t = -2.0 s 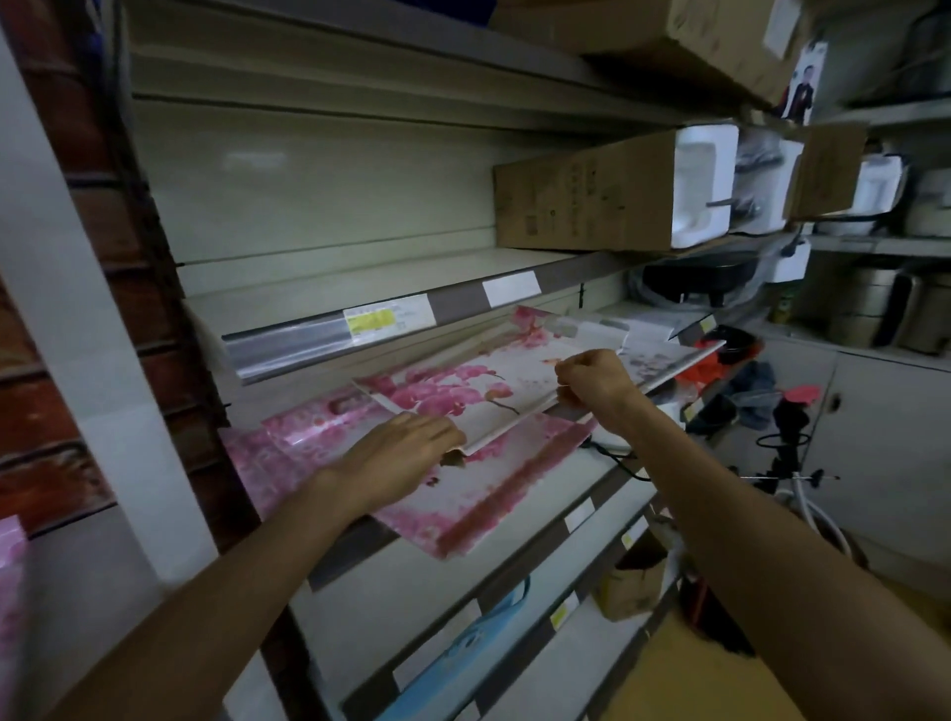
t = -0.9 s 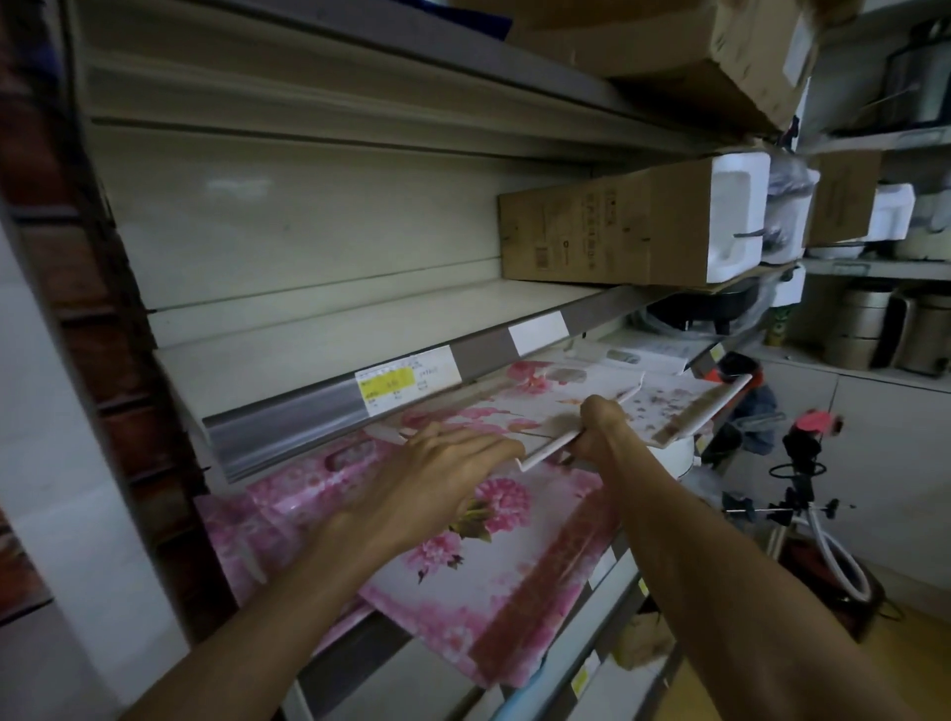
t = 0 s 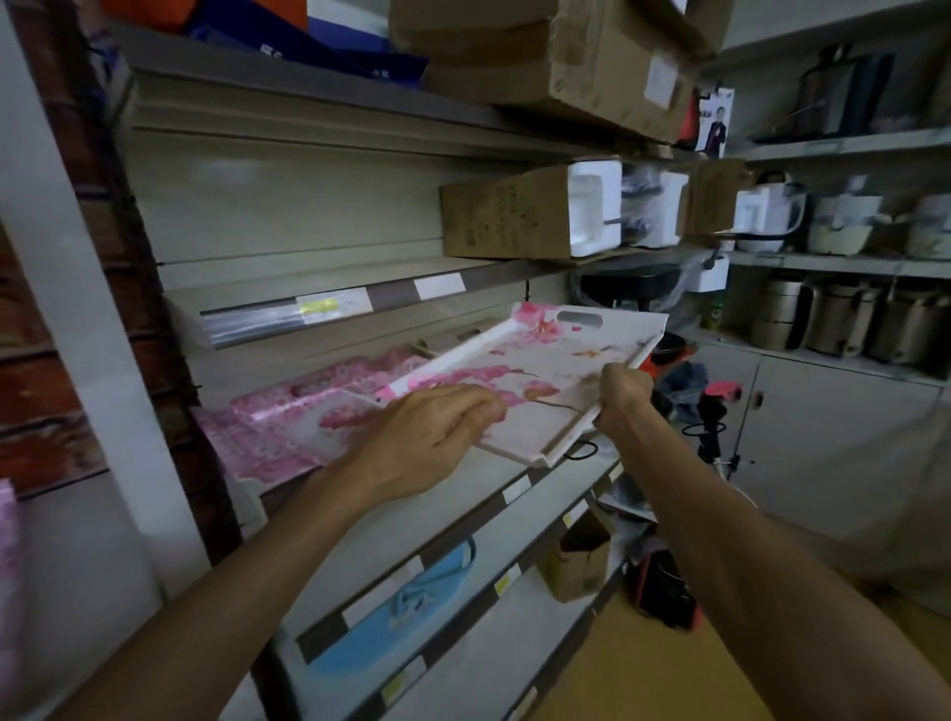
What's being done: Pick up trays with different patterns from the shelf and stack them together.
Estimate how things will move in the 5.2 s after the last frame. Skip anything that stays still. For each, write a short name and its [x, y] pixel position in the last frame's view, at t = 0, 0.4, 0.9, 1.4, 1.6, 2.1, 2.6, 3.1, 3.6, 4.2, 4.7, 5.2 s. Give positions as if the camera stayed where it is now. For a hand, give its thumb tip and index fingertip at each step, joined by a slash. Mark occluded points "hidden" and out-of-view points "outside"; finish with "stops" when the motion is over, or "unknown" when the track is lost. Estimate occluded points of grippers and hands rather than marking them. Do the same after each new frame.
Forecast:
white tray with pink orchids: [520, 379] [562, 458] [501, 477] [300, 545] [182, 577] outside outside outside outside outside outside outside
left hand: [491, 404]/[504, 410] [465, 485]/[451, 451] [370, 508]/[377, 516] [13, 679]/[73, 689] outside outside outside outside outside outside outside [188, 525]/[210, 524]
right hand: [605, 380]/[606, 373] [672, 441]/[662, 442] [653, 455]/[639, 450] [420, 482]/[409, 482] [288, 497]/[284, 491] outside/[3, 527] outside outside outside outside [106, 502]/[93, 506] [320, 400]/[313, 410]

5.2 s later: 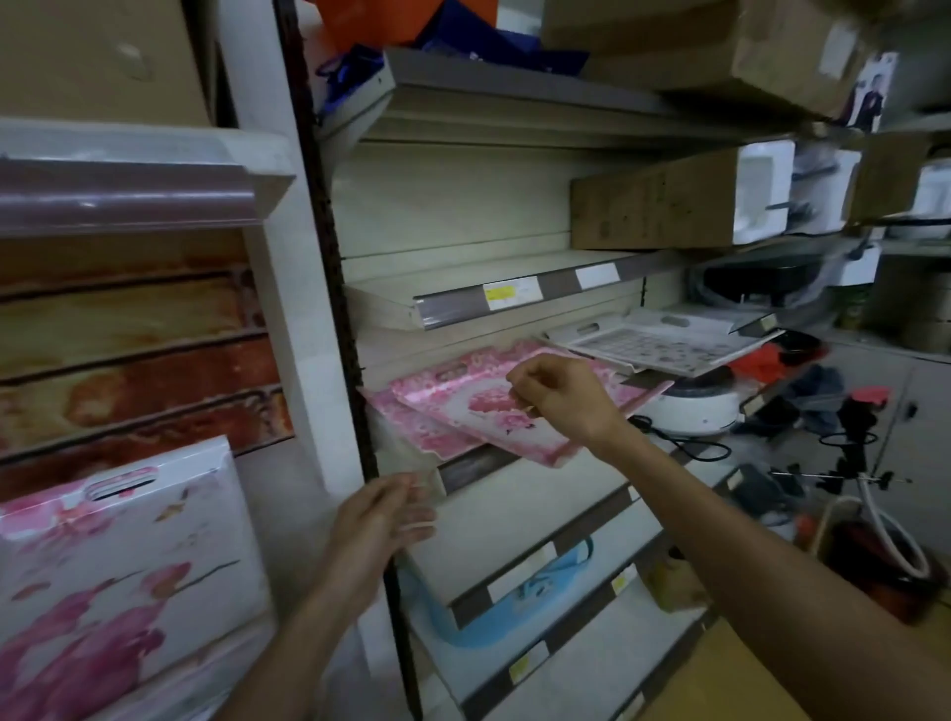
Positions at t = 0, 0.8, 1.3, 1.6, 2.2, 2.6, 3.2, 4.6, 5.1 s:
pink tray with peony print: [502, 401] [523, 411] [537, 444] [525, 468] [415, 538] [321, 561] [126, 540] [163, 580] [154, 584]
left hand: [404, 484]/[419, 485] [539, 457]/[536, 436] [506, 502]/[502, 485] [465, 536]/[470, 524] [249, 560]/[290, 578] [72, 636]/[114, 606] outside outside outside
right hand: [516, 379]/[512, 388] [614, 355]/[605, 362] [609, 376]/[609, 387] [606, 398]/[599, 416] [513, 463]/[499, 492] [416, 468]/[401, 500] [219, 519]/[212, 506] [231, 569]/[237, 541] [222, 565]/[231, 543]

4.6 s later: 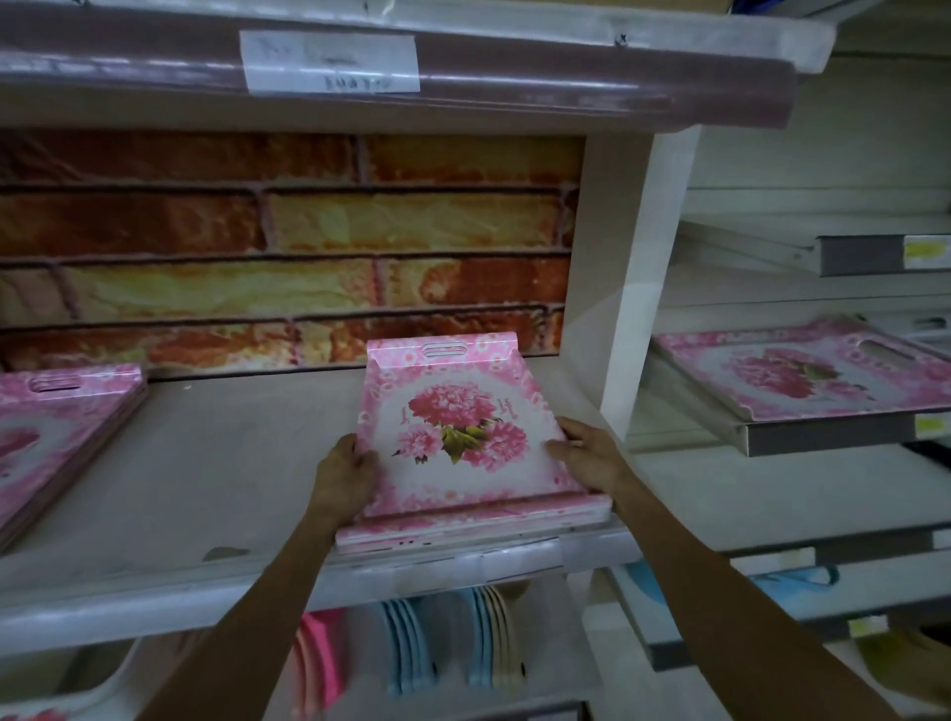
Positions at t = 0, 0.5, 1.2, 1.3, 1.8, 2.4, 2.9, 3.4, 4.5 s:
pink tray with peony print: [461, 436] [457, 436] [431, 430] stops
pink tray with peony print: [795, 373] [795, 373] [795, 373] [795, 373] [817, 374] [838, 356] [846, 377] [898, 441] [857, 484]
left hand: [366, 452]/[367, 450] [368, 455]/[377, 469] [595, 375]/[601, 370] [645, 374]/[651, 373] [746, 378]/[741, 387] [786, 357]/[791, 348] [830, 386]/[824, 389] [802, 393]/[812, 406] [767, 425]/[768, 457]
right hand: [547, 447]/[545, 426] [545, 441]/[545, 426] [791, 431]/[790, 433] [830, 435]/[831, 435] [915, 452]/[908, 448] outside/[928, 372] outside/[933, 377] outside outside

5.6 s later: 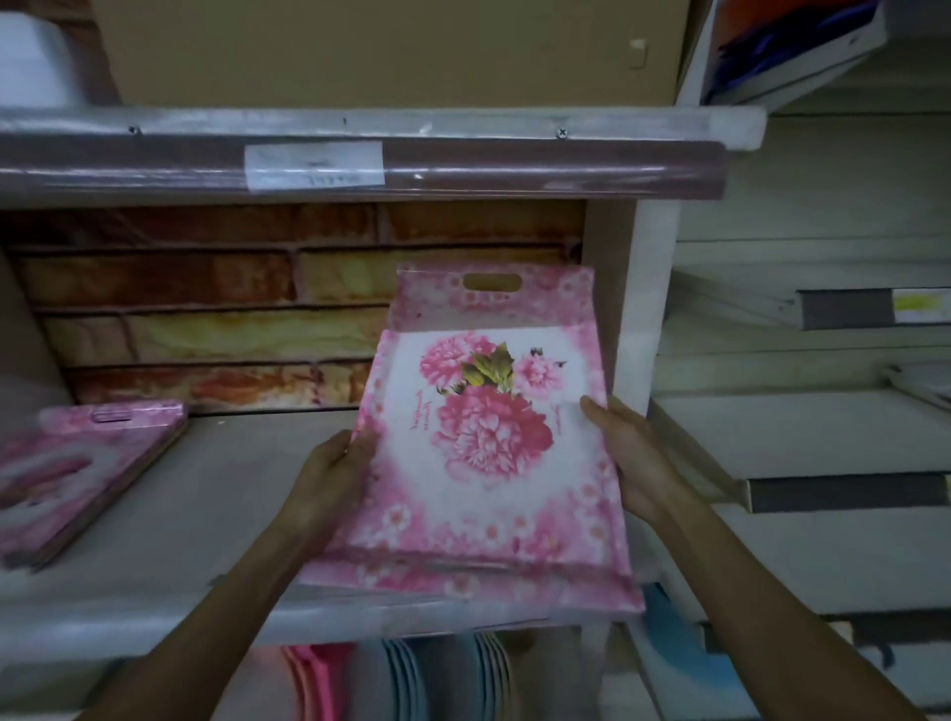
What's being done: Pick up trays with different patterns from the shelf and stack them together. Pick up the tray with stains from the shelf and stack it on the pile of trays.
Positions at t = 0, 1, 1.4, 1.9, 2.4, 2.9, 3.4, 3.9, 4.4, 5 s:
pink tray with peony print: [487, 428] [457, 460] [458, 470] stops
left hand: [377, 427]/[387, 453] [367, 477]/[366, 479] [369, 484]/[368, 483] [396, 447]/[404, 437] [675, 443]/[697, 442] outside outside outside outside outside
right hand: [579, 403]/[565, 395] [542, 493]/[535, 466] [540, 493]/[534, 469] [609, 464]/[606, 453] outside outside outside outside outside outside

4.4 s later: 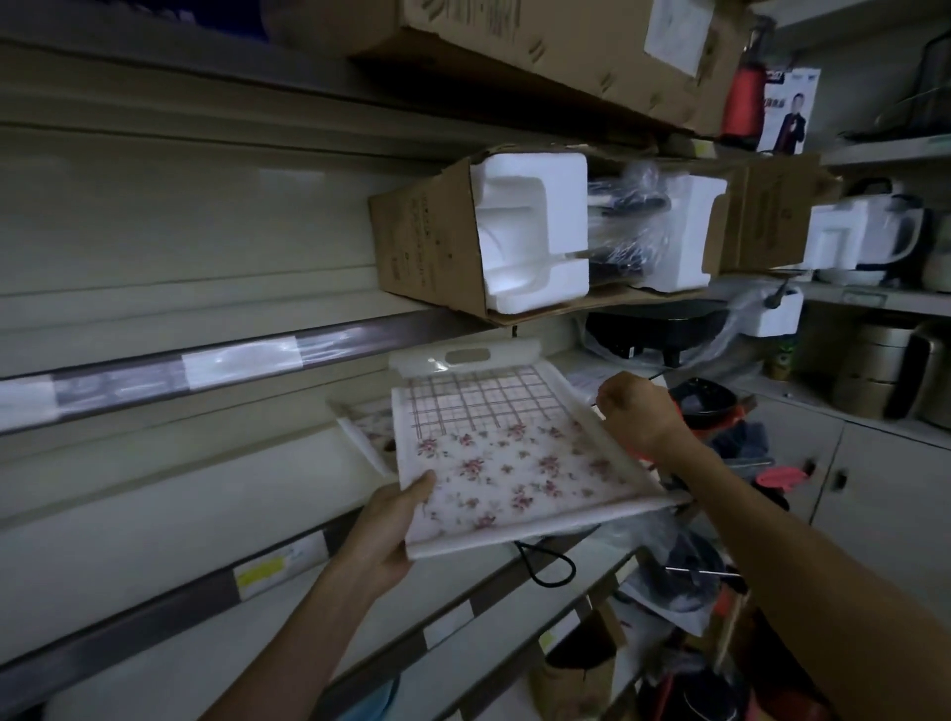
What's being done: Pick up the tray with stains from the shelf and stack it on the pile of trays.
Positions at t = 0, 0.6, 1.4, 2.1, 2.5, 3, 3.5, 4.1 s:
white plaid and floral tray: [502, 449] [542, 567] outside hidden hidden hidden hidden outside
left hand: [439, 475]/[454, 474] [449, 649]/[467, 644] outside unknown
right hand: [603, 399]/[602, 398] [638, 455]/[626, 475] [431, 557]/[407, 586] outside outside outside outside outside

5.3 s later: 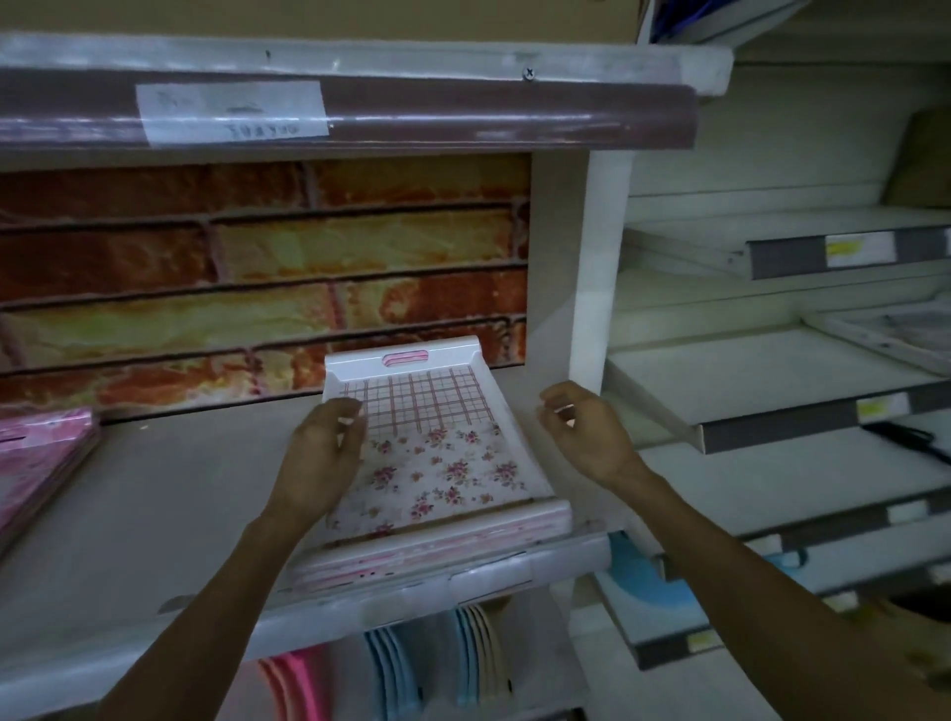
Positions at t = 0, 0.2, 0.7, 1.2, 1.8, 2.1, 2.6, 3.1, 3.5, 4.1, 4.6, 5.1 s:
stained plaid and floral tray: [906, 330] [906, 330] [906, 330] [906, 330] [906, 330] outside outside outside outside outside outside outside
left hand: [359, 419]/[358, 405] [427, 385]/[434, 381] [657, 364]/[679, 365] [866, 357]/[875, 358] [950, 346]/outside outside outside outside outside outside outside outside
right hand: [542, 411]/[543, 401] [600, 413]/[601, 414] [856, 427]/[849, 430] outside outside outside outside outside outside outside outside outside

